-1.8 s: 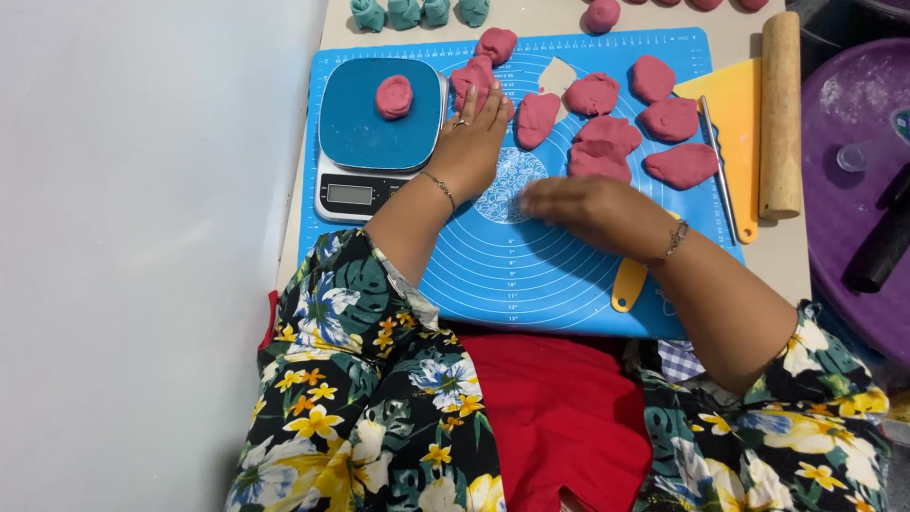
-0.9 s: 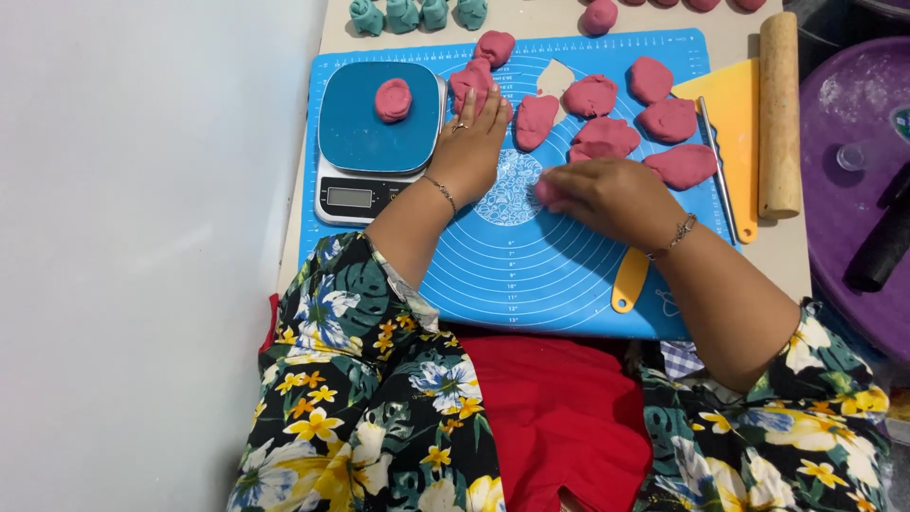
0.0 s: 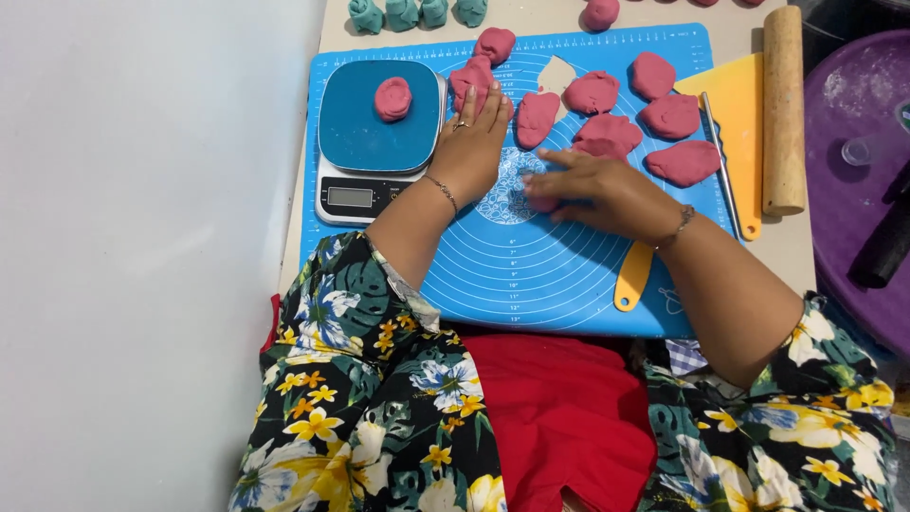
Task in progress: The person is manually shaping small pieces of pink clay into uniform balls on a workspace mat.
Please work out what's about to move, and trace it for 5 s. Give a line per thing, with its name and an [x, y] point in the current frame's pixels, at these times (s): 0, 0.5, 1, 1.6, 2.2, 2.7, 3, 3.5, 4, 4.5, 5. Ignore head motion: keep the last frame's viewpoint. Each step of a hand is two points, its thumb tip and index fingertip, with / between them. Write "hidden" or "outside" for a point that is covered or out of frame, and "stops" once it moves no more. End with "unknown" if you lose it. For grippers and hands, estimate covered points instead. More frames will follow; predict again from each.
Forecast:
pink clay ball: [543, 199] [548, 197] [545, 184] [540, 192] [548, 194] [552, 193] [553, 197] [554, 202] [662, 9] [636, 9] [642, 16]
left hand: [478, 153]/[508, 98] [480, 152]/[509, 99] [482, 152]/[509, 98] [482, 153]/[510, 99] [482, 162]/[507, 109] [503, 161]/[488, 118] stops
right hand: [555, 219]/[527, 190] [567, 211]/[556, 178] [551, 204]/[539, 169] [541, 201]/[533, 175] [545, 208]/[526, 175] [541, 213]/[540, 182] [544, 219]/[524, 194] [555, 216]/[538, 193] [648, 36]/outside [628, 23]/outside [659, 28]/[649, 12]

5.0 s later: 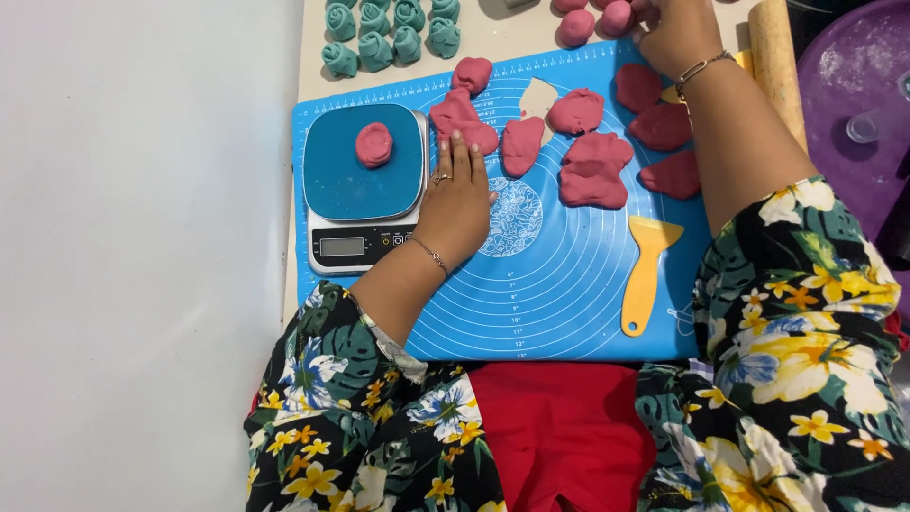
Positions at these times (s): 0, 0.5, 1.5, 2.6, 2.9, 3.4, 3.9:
pink clay lump: [522, 145] [522, 145] [517, 158] [549, 201] [545, 225] [547, 215] [546, 211]
left hand: [494, 194]/[475, 145] [493, 194]/[474, 146] [483, 188]/[477, 148] [553, 193]/[560, 188] [553, 208]/[541, 225] [569, 216]/[547, 223] [552, 193]/[541, 214]
right hand: [641, 29]/[628, 15] [648, 23]/[635, 20] [520, 164]/[516, 130] [552, 224]/[551, 164] [539, 246]/[546, 196] [536, 237]/[541, 178] [562, 208]/[541, 183]

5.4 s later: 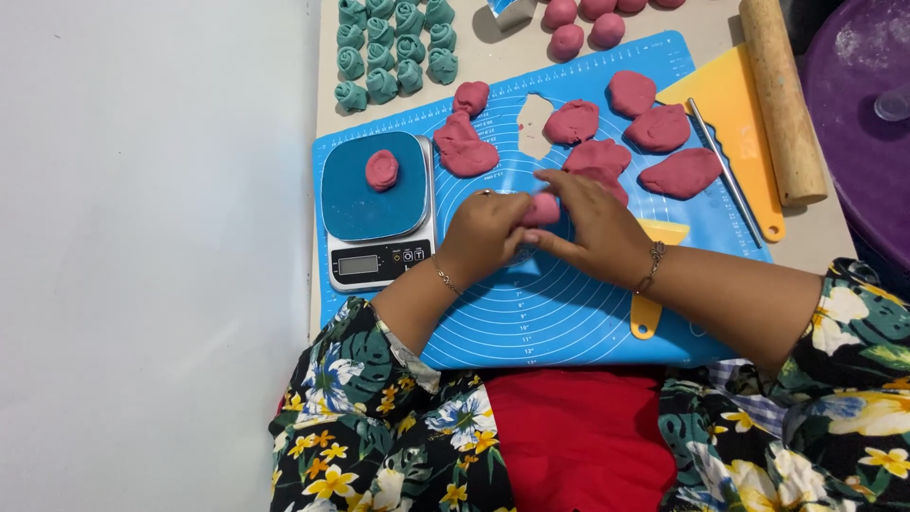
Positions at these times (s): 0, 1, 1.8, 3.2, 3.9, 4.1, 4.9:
pink clay lump: [540, 210] [556, 220] [532, 204] [533, 215] [493, 199] [492, 207] [507, 191]
left hand: [531, 223]/[523, 218] [552, 236]/[561, 183] [515, 201]/[537, 189] [562, 254]/[556, 198] [537, 200]/[518, 201] [537, 202]/[498, 219] [531, 201]/[488, 126]
right hand: [527, 237]/[533, 170] [527, 235]/[524, 225] [536, 218]/[520, 206] [559, 200]/[528, 171] [564, 182]/[538, 171] [561, 184]/[537, 184] [554, 181]/[534, 186]

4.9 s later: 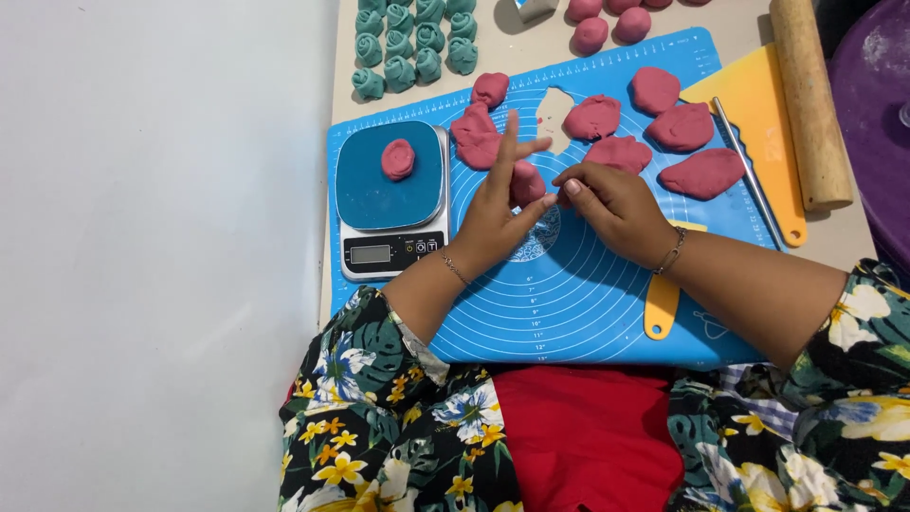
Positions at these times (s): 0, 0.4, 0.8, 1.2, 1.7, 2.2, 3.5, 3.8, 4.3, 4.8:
pink clay lump: [526, 183] [524, 206] [517, 181] [514, 198] [521, 189] [528, 181] [523, 172] [533, 174] [535, 185] hidden
left hand: [550, 194]/[510, 115] [548, 203]/[538, 208] [549, 192]/[548, 163] [552, 181]/[522, 216] [558, 190]/[520, 225] [547, 196]/[541, 128] [537, 180]/[536, 164] [532, 186]/[568, 154] [555, 208]/[555, 159] [534, 175]/[537, 176]
right hand: [574, 174]/[553, 179] [566, 178]/[549, 189] [560, 187]/[549, 194] [560, 192]/[550, 196] [557, 197]/[547, 194] [557, 200]/[550, 199] stops

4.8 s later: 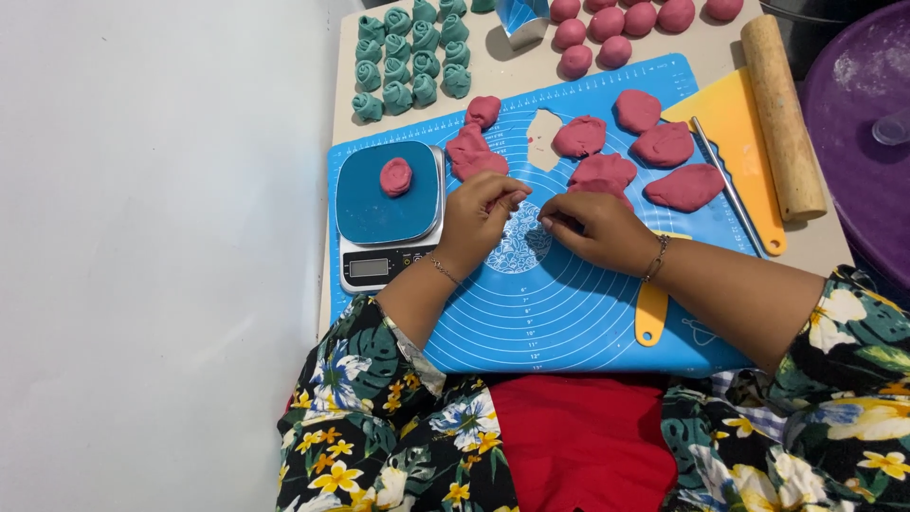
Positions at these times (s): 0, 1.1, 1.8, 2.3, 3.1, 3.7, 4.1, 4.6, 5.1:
pink clay lump: hidden [545, 209] [563, 210] [573, 209] [574, 191] [552, 207] [559, 211] [569, 183] [567, 211]
left hand: [525, 190]/[527, 191] [551, 227]/[544, 188] [539, 205]/[540, 195] [535, 203]/[537, 203] [529, 198]/[528, 204] stops
right hand: [546, 220]/[539, 219] [535, 230]/[545, 168] [555, 223]/[551, 198] [578, 204]/[543, 176] [551, 206]/[551, 157] [550, 215]/[530, 177] [569, 212]/[537, 196] [554, 211]/[551, 157] [574, 195]/[546, 200]

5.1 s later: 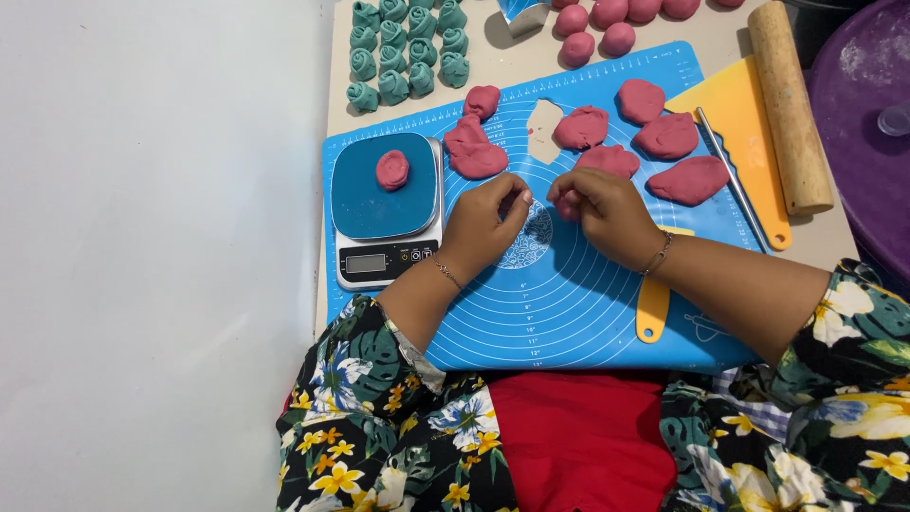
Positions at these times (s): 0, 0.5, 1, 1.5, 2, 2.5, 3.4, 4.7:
pink clay lump: [569, 205] [564, 193] [561, 209] [552, 188] [563, 205] [533, 184] [549, 202] [514, 175]
left hand: [527, 192]/[527, 198] [529, 196]/[530, 200] [530, 196]/[531, 202] [526, 197]/[530, 202] [536, 201]/[537, 205] [541, 197]/[523, 150] [548, 211]/[561, 173] [505, 174]/[519, 152]
right hand: [576, 188]/[548, 193] [546, 210]/[545, 162] [575, 203]/[539, 197] [549, 207]/[543, 152] [580, 190]/[551, 187] [552, 216]/[534, 161] [544, 220]/[544, 164] [548, 203]/[538, 191]

